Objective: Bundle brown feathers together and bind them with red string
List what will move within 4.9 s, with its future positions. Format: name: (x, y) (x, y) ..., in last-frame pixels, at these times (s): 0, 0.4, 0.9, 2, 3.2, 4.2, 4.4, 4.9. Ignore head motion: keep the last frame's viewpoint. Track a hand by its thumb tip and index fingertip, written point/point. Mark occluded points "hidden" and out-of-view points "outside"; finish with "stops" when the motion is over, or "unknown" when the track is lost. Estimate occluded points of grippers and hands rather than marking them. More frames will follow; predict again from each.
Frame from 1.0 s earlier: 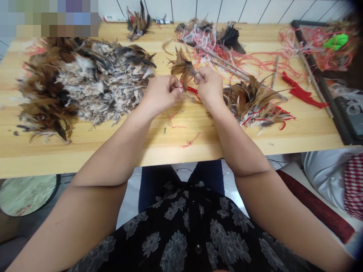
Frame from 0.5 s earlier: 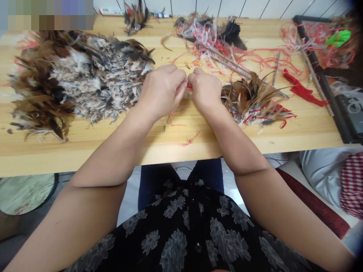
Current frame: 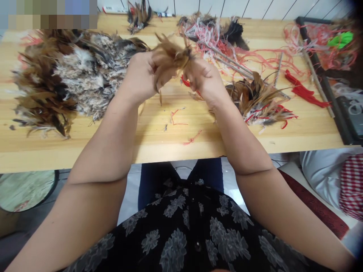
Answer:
brown feather bundle: (172, 58) (183, 66) (168, 92) (181, 55) (182, 54) (183, 54) stops
red binding string: (189, 59) (192, 78) (177, 81) (183, 78) (181, 79) (184, 75) stops
left hand: (189, 72)/(170, 78) (194, 89)/(190, 91) (181, 78)/(171, 80) (184, 67)/(170, 75) (185, 85)/(184, 76) (182, 75)/(179, 73) (182, 78)/(179, 75) (185, 75)/(183, 71)
right hand: (181, 70)/(186, 79) (194, 78)/(195, 79) (180, 90)/(185, 93) (174, 85)/(184, 85) (176, 83)/(184, 86) (179, 82)/(185, 81) (178, 83)/(185, 81) (177, 81)/(182, 83)

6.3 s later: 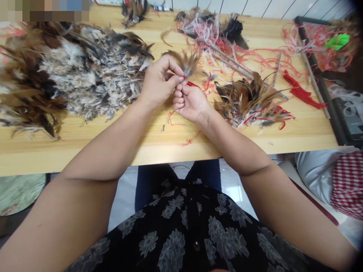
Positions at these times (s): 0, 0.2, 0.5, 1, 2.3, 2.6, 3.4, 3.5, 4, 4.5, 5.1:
brown feather bundle: (187, 65) (185, 65) (178, 60) (182, 64) (183, 64) (184, 67) (185, 76) (183, 82) (187, 86) (189, 87) (186, 89)
red binding string: (185, 79) (183, 76) (176, 70) (180, 75) (180, 74) (182, 78) (184, 78) (185, 78) (184, 77) (184, 82) (182, 82)
left hand: (179, 80)/(175, 75) (176, 79)/(171, 72) (168, 75)/(163, 66) (176, 77)/(168, 74) (177, 80)/(166, 72) (180, 86)/(168, 73) (177, 85)/(172, 73) (176, 84)/(172, 74) (180, 80)/(170, 76) (180, 81)/(170, 78) (187, 79)/(174, 80)
right hand: (178, 78)/(180, 89) (174, 78)/(175, 90) (181, 72)/(177, 77) (184, 77)/(179, 79) (182, 77)/(180, 77) (183, 76)/(185, 80) (185, 78)/(188, 81) (186, 80)/(188, 83) (192, 80)/(189, 82) (190, 81)/(190, 81) (186, 83)/(182, 85)

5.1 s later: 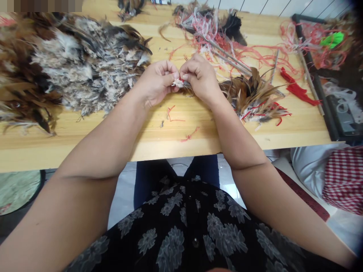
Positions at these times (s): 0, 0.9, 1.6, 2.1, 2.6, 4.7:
brown feather bundle: (185, 85) (185, 83) (195, 82) (198, 72) (188, 76) (169, 49)
red binding string: (181, 77) (183, 77) (186, 73) (189, 63) hidden (182, 69)
left hand: (186, 74)/(172, 75) (185, 70)/(168, 70) (187, 70)/(173, 72) (188, 71)/(173, 75) (191, 81)/(187, 70) unknown
right hand: (184, 79)/(181, 80) (181, 84)/(180, 80) (184, 64)/(192, 72) (181, 44)/(193, 66) (173, 60)/(183, 77) (180, 72)/(180, 75)

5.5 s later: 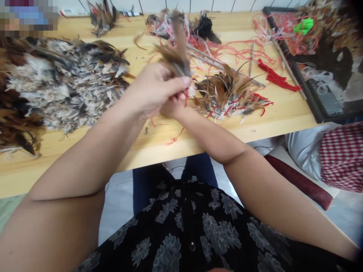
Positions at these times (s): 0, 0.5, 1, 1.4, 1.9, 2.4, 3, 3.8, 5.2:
brown feather bundle: (177, 60) (229, 87) (224, 91) hidden hidden hidden hidden hidden hidden
red binding string: (187, 95) (217, 110) hidden hidden hidden hidden hidden hidden hidden
short red string: (154, 124) (154, 124) (154, 124) (153, 120) (144, 120) (136, 89) (133, 84) (145, 85) (143, 109)
left hand: (200, 83)/(186, 91) (218, 102)/(213, 109) (162, 56)/(157, 66) (153, 107)/(149, 109) (144, 105)/(149, 108) (137, 85)/(130, 81) (134, 82)/(127, 72) (142, 87)/(139, 89) (133, 108)/(135, 111)

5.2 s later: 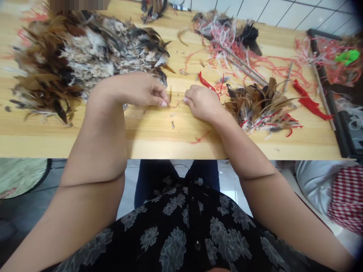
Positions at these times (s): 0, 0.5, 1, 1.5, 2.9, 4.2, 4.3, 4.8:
short red string: (177, 104) (190, 106) (190, 106) (190, 106) (190, 106) hidden hidden hidden
thin brown feather sprig: (199, 91) (199, 91) (198, 91) (186, 84) (189, 64) (192, 60) (188, 64) (184, 70)
left hand: (165, 100)/(164, 103) (172, 79)/(173, 80) (190, 88)/(194, 92) (183, 82)/(180, 83) (185, 57)/(184, 64) (190, 65)/(174, 63) (190, 67)/(174, 68) (191, 66)/(171, 70)
right hand: (185, 98)/(185, 103) (201, 80)/(197, 80) (202, 75)/(203, 79) (188, 89)/(186, 86) (183, 59)/(192, 83) (182, 64)/(185, 83) (180, 66)/(183, 85) (178, 71)/(179, 89)

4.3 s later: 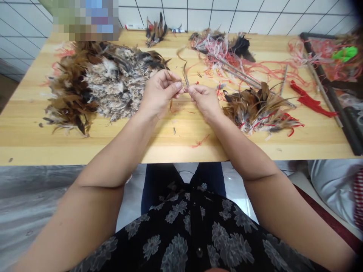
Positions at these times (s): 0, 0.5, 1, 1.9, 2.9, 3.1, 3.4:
thin brown feather sprig: (185, 77) (182, 82) (184, 82) (182, 80) (180, 85) (180, 84) (184, 84)
brown and grey feather tuft: hidden hidden hidden (86, 54) (89, 43) (110, 47) (147, 54)
left hand: (188, 79)/(174, 81) (188, 78)/(171, 83) (188, 84)/(176, 84) (187, 93)/(176, 95) (123, 55)/(108, 65) unknown
right hand: (178, 79)/(183, 95) (178, 84)/(179, 98) (175, 88)/(181, 102) (178, 98)/(181, 103) (179, 99)/(179, 106) (180, 98)/(179, 107) (180, 95)/(178, 104)

